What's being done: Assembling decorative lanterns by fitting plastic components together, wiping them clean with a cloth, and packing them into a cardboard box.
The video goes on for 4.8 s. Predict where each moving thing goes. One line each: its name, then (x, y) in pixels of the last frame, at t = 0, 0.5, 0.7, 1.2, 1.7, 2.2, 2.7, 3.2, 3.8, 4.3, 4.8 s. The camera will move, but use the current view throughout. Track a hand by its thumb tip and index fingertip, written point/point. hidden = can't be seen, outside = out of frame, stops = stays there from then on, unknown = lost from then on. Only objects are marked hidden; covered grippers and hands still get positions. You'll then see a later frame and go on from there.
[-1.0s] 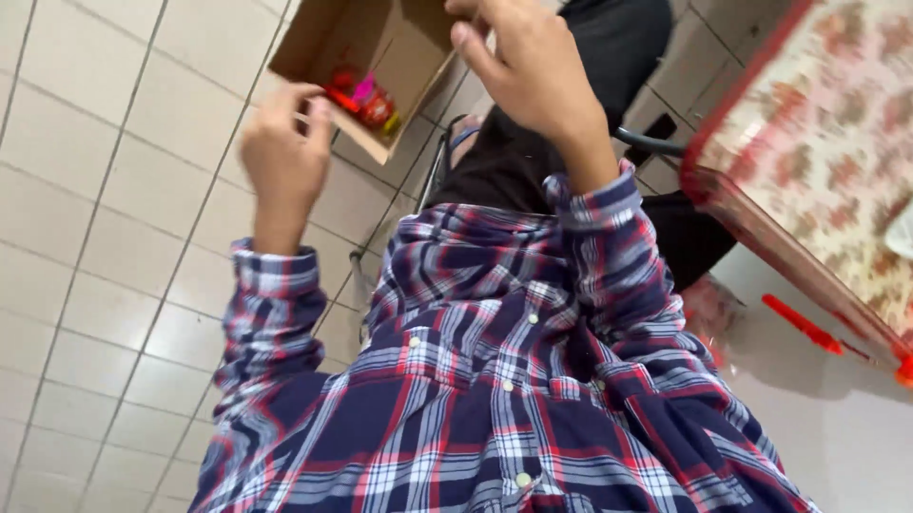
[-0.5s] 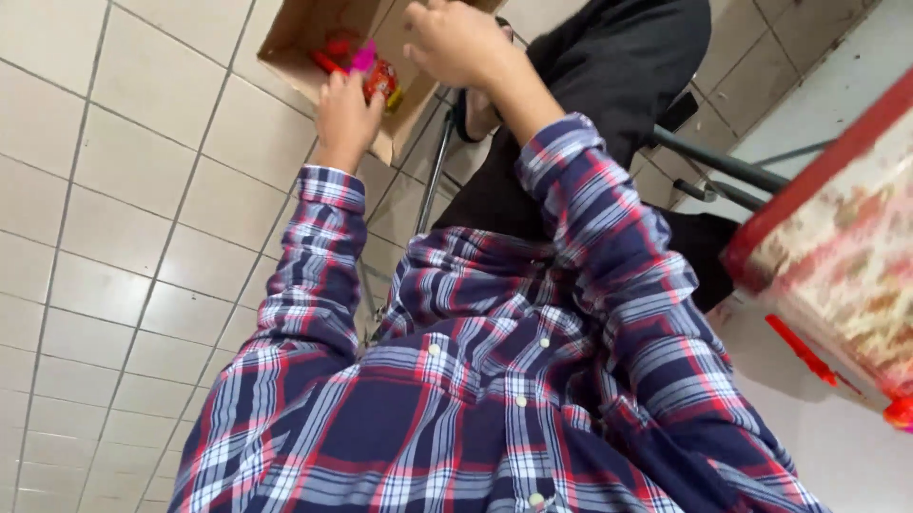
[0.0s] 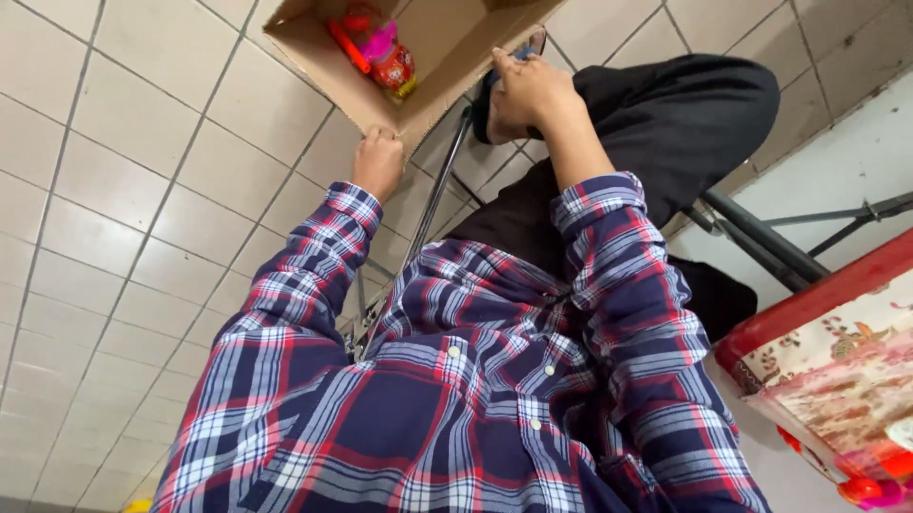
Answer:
brown cardboard box: (402, 60) (318, 130) stops
red plastic handle tube: hidden hidden hidden hidden outside outside (795, 29) (736, 71) (760, 90) (758, 100) (755, 111)
left hand: (390, 153)/(393, 149) (475, 125)/(482, 106) (643, 127)/(650, 116) outside outside outside (821, 52)/(802, 6) (764, 102)/(749, 45) (799, 99)/(751, 65) (791, 120)/(768, 70) (778, 148)/(773, 77)
right hand: (500, 89)/(497, 42) (492, 145)/(508, 146) (770, 257)/(760, 221) outside outside outside outside outside (775, 91)/(822, 59) (768, 113)/(822, 86) (793, 96)/(827, 90)

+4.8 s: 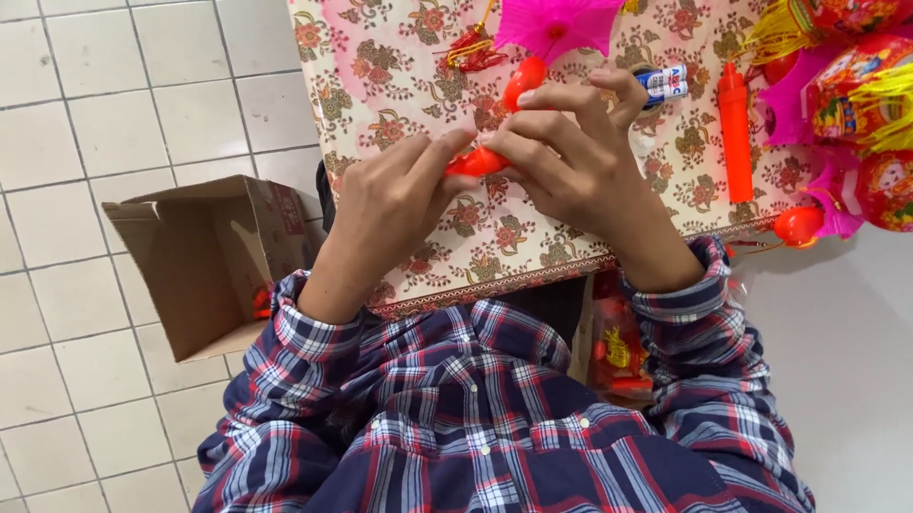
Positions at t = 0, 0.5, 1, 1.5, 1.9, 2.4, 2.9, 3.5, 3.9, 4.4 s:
red plastic handle tube: (459, 167) (453, 178) (456, 188) (473, 168) (531, 175) (520, 171) (505, 160) (501, 161) (497, 155) (504, 170)
red handle cap: (495, 158) (500, 160) (505, 162) (514, 165) hidden hidden hidden hidden hidden hidden
blue and white battery: (662, 77) (662, 77) (662, 77) (662, 77) (663, 76) (667, 124) (534, 161) hidden hidden hidden
blue and white battery: (665, 90) (665, 90) (665, 90) (665, 90) (664, 90) (673, 167) (596, 164) (565, 158) (621, 94) (626, 109)
left hand: (482, 188)/(463, 140) (487, 202)/(455, 162) (459, 183)/(475, 181) (474, 183)/(498, 155) (534, 187)/(553, 148) (523, 188)/(536, 144) (514, 168)/(521, 130) (509, 165)/(516, 129) (514, 174)/(507, 133) (515, 169)/(517, 144)
right hand: (482, 148)/(492, 141) (490, 136)/(488, 156) (498, 134)/(509, 154) (692, 67)/(700, 82) (653, 62)/(680, 59) (716, 122)/(674, 86) (525, 174)/(544, 148) (489, 179)/(530, 152) (580, 70)/(629, 71) (629, 108)/(599, 99)

